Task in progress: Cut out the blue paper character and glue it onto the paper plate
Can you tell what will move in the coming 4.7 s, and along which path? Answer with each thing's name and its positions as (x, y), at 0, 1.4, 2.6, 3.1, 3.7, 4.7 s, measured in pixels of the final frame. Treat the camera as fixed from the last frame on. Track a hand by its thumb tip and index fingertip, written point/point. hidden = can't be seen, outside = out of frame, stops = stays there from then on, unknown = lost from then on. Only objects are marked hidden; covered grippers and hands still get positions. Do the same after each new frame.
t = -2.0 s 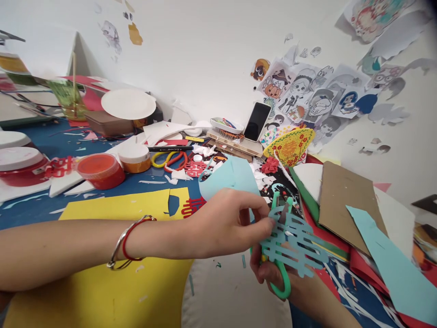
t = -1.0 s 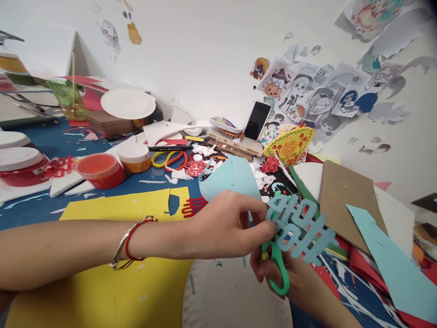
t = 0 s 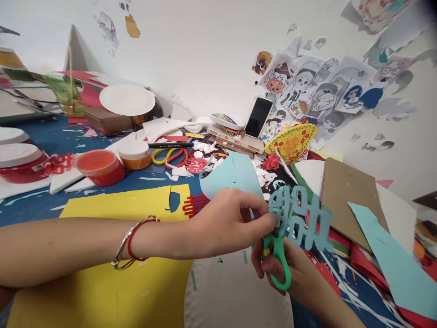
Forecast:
light blue paper character cutout: (300, 218) (270, 192) (248, 288) (250, 290) (251, 296) (241, 292)
green scissors: (277, 244) (318, 220) (281, 209) (273, 213) stops
white eraser in blue sleeve: hidden hidden hidden hidden (295, 216) (258, 252)
left hand: (270, 220)/(255, 237) (272, 212)/(259, 214) (241, 268)/(218, 279) (247, 260)/(215, 278) outside/(248, 304) outside
right hand: (259, 259)/(256, 261) (282, 219)/(285, 206) (286, 213)/(283, 207) (298, 221)/(285, 219) (299, 218)/(294, 216) (248, 257)/(246, 259)

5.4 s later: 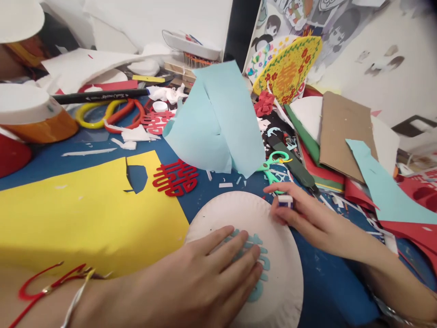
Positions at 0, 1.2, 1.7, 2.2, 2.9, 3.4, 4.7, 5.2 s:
light blue paper character cutout: (250, 266) (250, 261) (245, 283) (245, 283) (245, 283) (245, 283) (253, 263) (251, 258)
white eraser in blue sleeve: (285, 201) (260, 232) (270, 223) (265, 224) (262, 268) (263, 270) (261, 237) (255, 236)
left hand: (242, 299)/(265, 272) (258, 325)/(258, 267) (261, 263)/(260, 247) (253, 242)/(259, 226) (265, 291)/(267, 252) (265, 292)/(262, 260) outside/(253, 276) outside/(254, 279)
right hand: (277, 207)/(267, 195) (266, 229)/(255, 233) (258, 230)/(259, 218) (270, 239)/(273, 213) (275, 289)/(261, 248) (274, 296)/(260, 252) (260, 234)/(248, 237) (263, 235)/(249, 237)

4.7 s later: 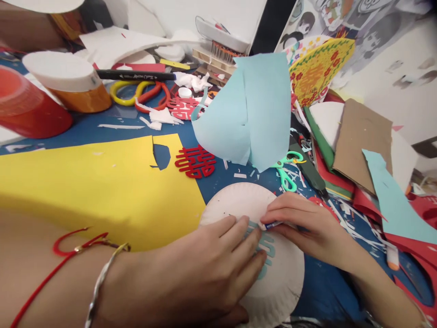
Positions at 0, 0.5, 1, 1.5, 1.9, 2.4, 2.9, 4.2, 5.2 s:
white eraser in blue sleeve: (270, 225) (264, 224) (282, 219) (277, 224) (276, 224) (283, 224) (281, 231) (281, 233) (278, 229)
left hand: (254, 314)/(259, 259) (251, 318)/(258, 262) (248, 318)/(263, 264) (247, 318)/(268, 263) (246, 319)/(268, 262) (247, 319)/(267, 263) (249, 319)/(261, 263) (249, 316)/(259, 263) (253, 313)/(258, 262)
right hand: (269, 222)/(258, 224) (271, 225)/(259, 225) (282, 222)/(271, 222) (274, 229)/(265, 224) (274, 229)/(265, 224) (278, 226)/(269, 222) (278, 231)/(268, 228) stops

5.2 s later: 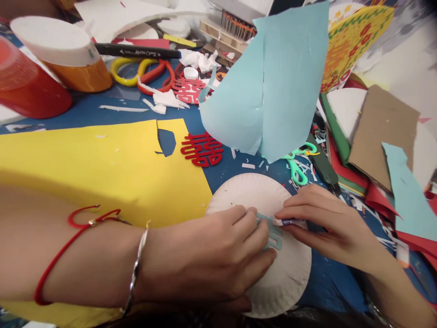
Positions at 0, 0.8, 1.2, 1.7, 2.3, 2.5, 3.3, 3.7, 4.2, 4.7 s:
white eraser in blue sleeve: (287, 221) (278, 226) (287, 229) (274, 225) (278, 227) (271, 224) (277, 226) (273, 224) (294, 202) (265, 211)
left hand: (259, 301)/(265, 252) (258, 281)/(266, 243) (261, 276)/(262, 243) (260, 283)/(268, 243) (258, 286)/(268, 243) (258, 279)/(268, 242) (262, 286)/(269, 243) (259, 282)/(269, 243) (258, 294)/(272, 248) (256, 290)/(267, 253)
right hand: (287, 223)/(277, 220) (279, 227)/(269, 226) (280, 226)/(271, 226) (279, 223)/(265, 222) (280, 224)/(266, 225) (279, 222)/(263, 223) (279, 223)/(265, 223) (278, 224)/(263, 224) (285, 208)/(277, 202) (262, 212)/(254, 212)

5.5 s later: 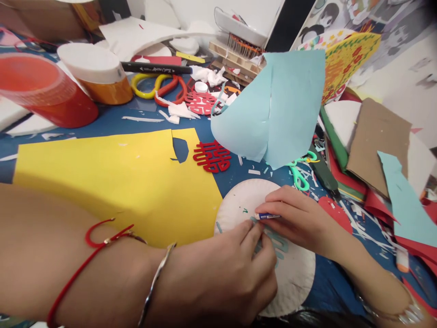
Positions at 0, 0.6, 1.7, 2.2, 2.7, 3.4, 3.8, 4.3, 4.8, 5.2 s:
white eraser in blue sleeve: (267, 216) (267, 216) (271, 213) (272, 214) (272, 216) (272, 214) (279, 207) (276, 216) (277, 215) (273, 221)
right hand: (265, 216)/(257, 216) (263, 216)/(256, 216) (266, 212)/(262, 214) (267, 214)/(261, 216) (268, 217)/(263, 218) (270, 215)/(262, 216) (273, 210)/(266, 210) (271, 215)/(265, 215) (271, 215)/(266, 215) (268, 223)/(263, 222)

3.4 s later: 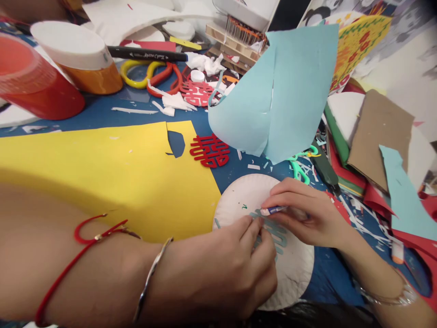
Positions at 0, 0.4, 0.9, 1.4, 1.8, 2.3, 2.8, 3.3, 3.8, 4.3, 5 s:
light blue paper character cutout: (273, 234) (272, 232) (273, 236) (273, 237) (271, 241) (273, 241) (273, 242) (272, 243) (273, 243) (273, 243) (271, 236)
white eraser in blue sleeve: (272, 210) (279, 203) (275, 212) (276, 211) (273, 217) (268, 215) (261, 214) (269, 219) (262, 219) (258, 215) (278, 211)
left hand: (265, 280)/(271, 257) (265, 281)/(270, 257) (264, 278)/(270, 256) (263, 278)/(269, 257) (267, 291)/(273, 251) (266, 280)/(267, 252) (265, 278)/(267, 251) (262, 281)/(267, 254) (265, 286)/(275, 253) stops
right hand: (269, 211)/(261, 212) (273, 206)/(265, 206) (270, 211)/(265, 211) (271, 211)/(266, 211) (267, 219)/(263, 218) (264, 215)/(258, 214) (261, 214)/(254, 214) (269, 218)/(261, 218) (262, 216)/(253, 217) (262, 211)/(253, 214) (272, 213)/(265, 213)

